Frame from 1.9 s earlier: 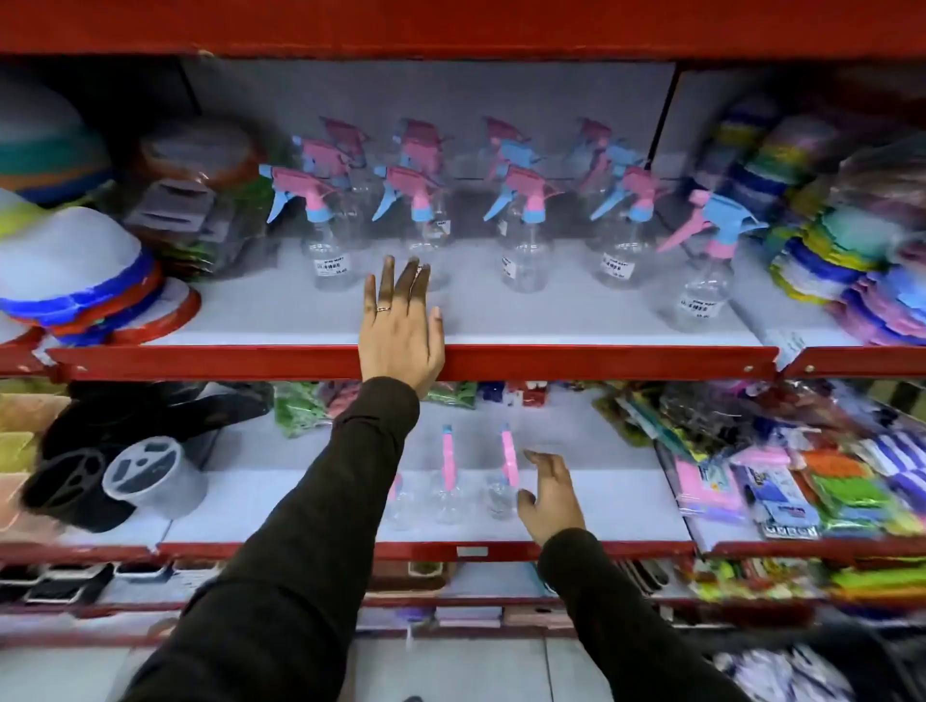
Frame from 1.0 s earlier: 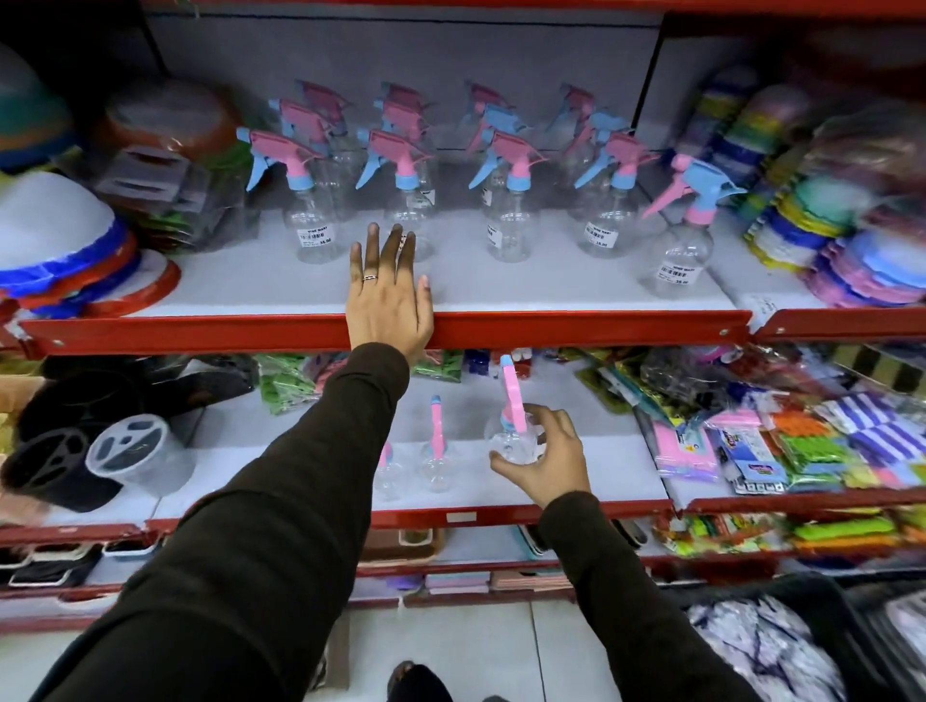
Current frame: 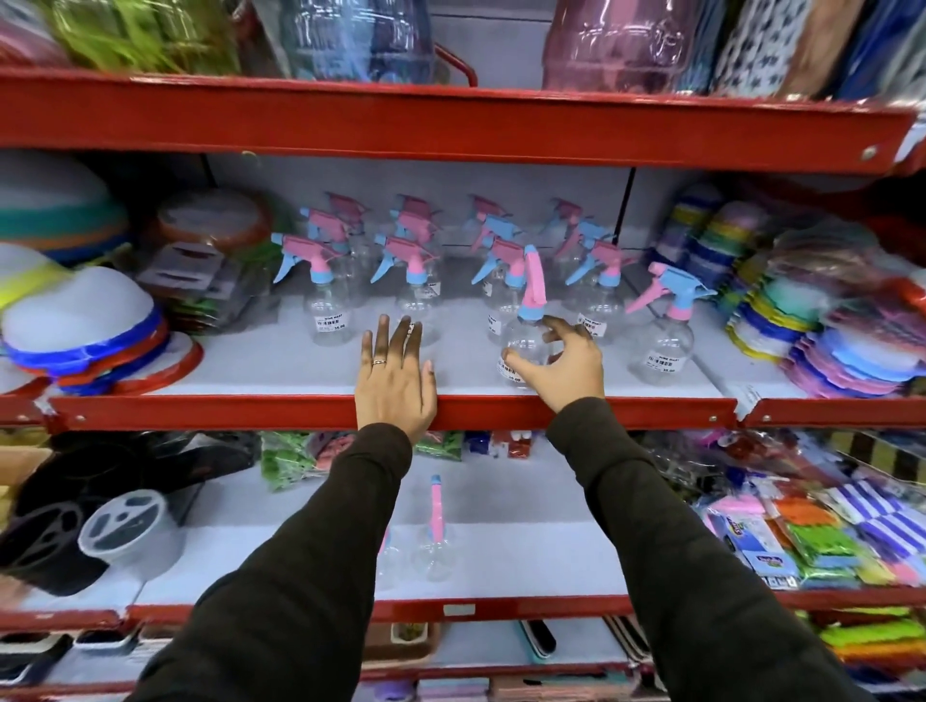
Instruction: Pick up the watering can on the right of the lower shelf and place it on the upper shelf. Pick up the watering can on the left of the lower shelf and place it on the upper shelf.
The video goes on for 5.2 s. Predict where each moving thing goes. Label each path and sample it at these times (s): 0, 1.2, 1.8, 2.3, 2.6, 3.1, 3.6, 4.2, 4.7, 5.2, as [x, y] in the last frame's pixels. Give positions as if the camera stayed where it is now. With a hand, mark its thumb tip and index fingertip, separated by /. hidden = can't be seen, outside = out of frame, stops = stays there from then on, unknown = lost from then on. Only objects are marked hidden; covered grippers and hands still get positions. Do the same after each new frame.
clear spray bottle with pink head and blue trigger: [435, 540] [435, 540] [435, 540] [435, 540] [438, 535] [445, 525] [425, 436] [403, 328] stops
left hand: [426, 364]/[412, 326] [425, 362]/[410, 326] [426, 363]/[411, 326] [336, 362]/[325, 324] [309, 362]/[301, 330] stops
right hand: [506, 352]/[532, 325] [498, 351]/[540, 321] [514, 354]/[546, 319] [444, 486]/[451, 466] [422, 568]/[453, 531] [414, 553]/[448, 525] [398, 473]/[434, 438] [376, 344]/[422, 324] [369, 342]/[421, 322] [379, 345]/[433, 321]

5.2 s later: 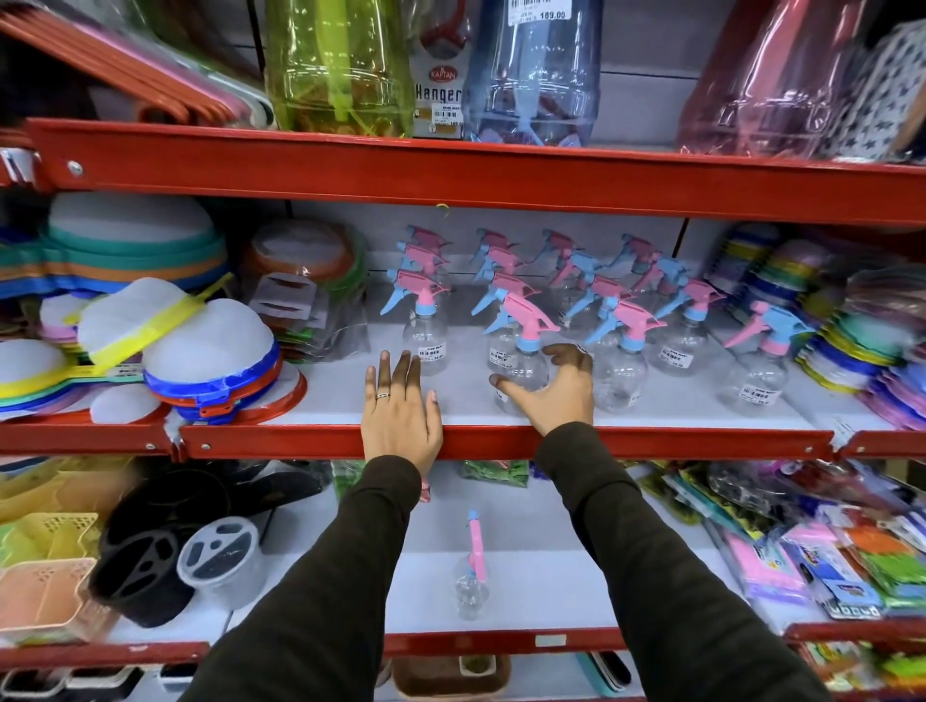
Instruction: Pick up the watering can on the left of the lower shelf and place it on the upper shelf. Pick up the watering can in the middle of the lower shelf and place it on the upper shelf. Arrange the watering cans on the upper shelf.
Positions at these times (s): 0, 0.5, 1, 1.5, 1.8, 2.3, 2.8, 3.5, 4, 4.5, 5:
clear spray bottle with pink head and blue trigger: [472, 576] [472, 576] [472, 576] [478, 567] [477, 568] [461, 511] [450, 374] [429, 359] stops
left hand: [430, 395]/[411, 362] [431, 394]/[411, 362] [412, 402]/[399, 366] [371, 400]/[355, 369] [370, 400]/[355, 370] [372, 402]/[354, 375] [371, 402]/[354, 372] [373, 401]/[356, 370] [372, 402]/[355, 372] [383, 388]/[373, 378] [400, 376]/[403, 377]
right hand: [498, 377]/[543, 354] [503, 385]/[539, 353] [509, 445]/[509, 433] [458, 603]/[470, 575] [450, 600]/[473, 565] [420, 557]/[457, 508] [413, 409]/[451, 366] [394, 385]/[444, 352] [407, 383]/[436, 346] [412, 382]/[443, 348] [432, 394]/[450, 361]

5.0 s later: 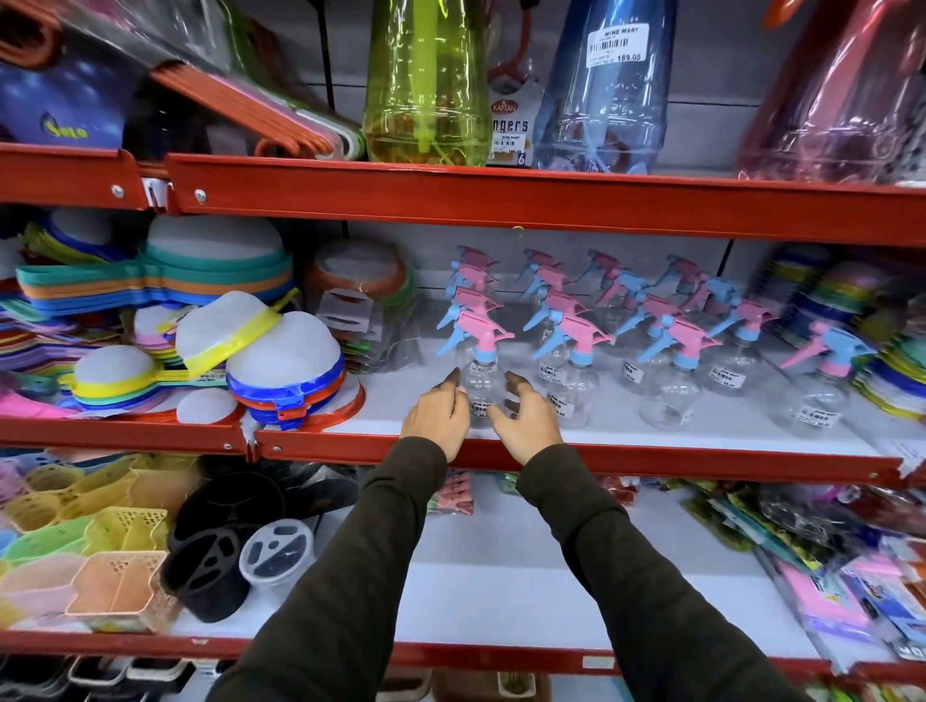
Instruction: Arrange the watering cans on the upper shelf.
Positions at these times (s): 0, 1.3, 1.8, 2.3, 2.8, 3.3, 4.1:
left hand: [459, 388]/[459, 389] [546, 396]/[535, 395] [565, 394]/[552, 400] [648, 409]/[637, 387] [676, 391]/[659, 397] [679, 398]/[651, 389] [825, 399]/[783, 386]
right hand: [488, 405]/[504, 375] [573, 408]/[580, 378] [590, 407]/[595, 374] [692, 409]/[694, 383] [698, 410]/[693, 377] [711, 413]/[708, 380] [846, 411]/[848, 389]

